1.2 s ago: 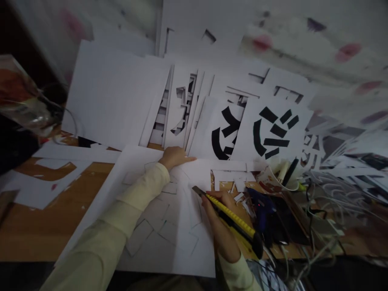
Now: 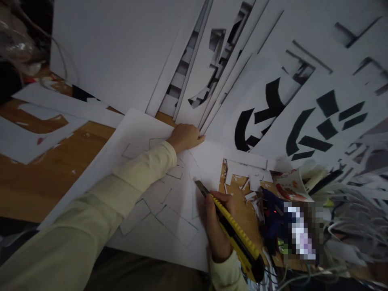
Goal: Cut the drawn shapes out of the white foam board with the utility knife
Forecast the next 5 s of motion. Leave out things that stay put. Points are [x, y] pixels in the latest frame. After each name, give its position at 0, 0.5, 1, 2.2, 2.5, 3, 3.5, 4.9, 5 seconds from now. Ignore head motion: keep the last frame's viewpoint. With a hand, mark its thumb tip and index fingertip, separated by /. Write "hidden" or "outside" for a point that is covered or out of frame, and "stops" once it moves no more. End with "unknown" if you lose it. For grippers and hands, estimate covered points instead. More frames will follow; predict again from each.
yellow and black utility knife: [230, 224] [225, 222] [221, 213] [204, 212] [204, 214] [214, 214] [216, 206] [221, 217] [222, 216]
left hand: [204, 136]/[193, 138] [210, 144]/[193, 141] [209, 141]/[193, 139] [222, 157]/[202, 145] [225, 157]/[204, 146] [228, 157]/[207, 148] [225, 150]/[207, 148] stops
right hand: [207, 195]/[209, 195] [205, 195]/[206, 194] [199, 190]/[200, 186] [192, 189]/[191, 183] [193, 193]/[191, 188] [202, 193]/[200, 187] [202, 188]/[201, 184] [207, 194]/[205, 193] [207, 194]/[205, 192]

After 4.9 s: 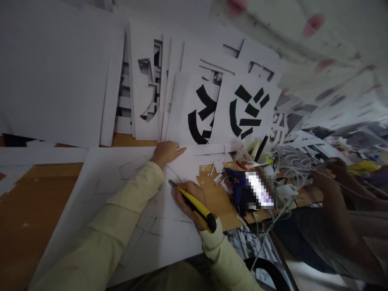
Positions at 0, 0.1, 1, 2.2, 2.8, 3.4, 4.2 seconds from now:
yellow and black utility knife: [193, 203] [194, 202] [185, 204] [186, 202] [183, 202] [189, 202] [198, 203]
left hand: [186, 148]/[176, 153] [186, 148]/[176, 153] [185, 148]/[174, 152] [184, 148]/[174, 153] [182, 148]/[172, 153] [174, 143]/[169, 143] [185, 149]/[176, 150]
right hand: [177, 189]/[176, 189] [177, 190]/[176, 189] [169, 190]/[170, 186] stops

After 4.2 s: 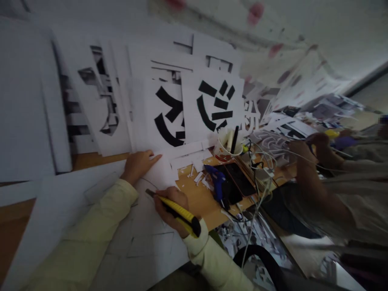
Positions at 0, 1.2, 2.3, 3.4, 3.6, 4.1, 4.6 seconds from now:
yellow and black utility knife: [175, 210] [170, 208] [178, 220] [186, 242] [191, 250] [197, 265] [179, 218]
right hand: [154, 199]/[153, 195] [152, 200]/[150, 202] [160, 210]/[158, 212] [168, 226]/[166, 229] [170, 230]/[169, 235] [174, 239]/[174, 244] [157, 204]/[156, 203]

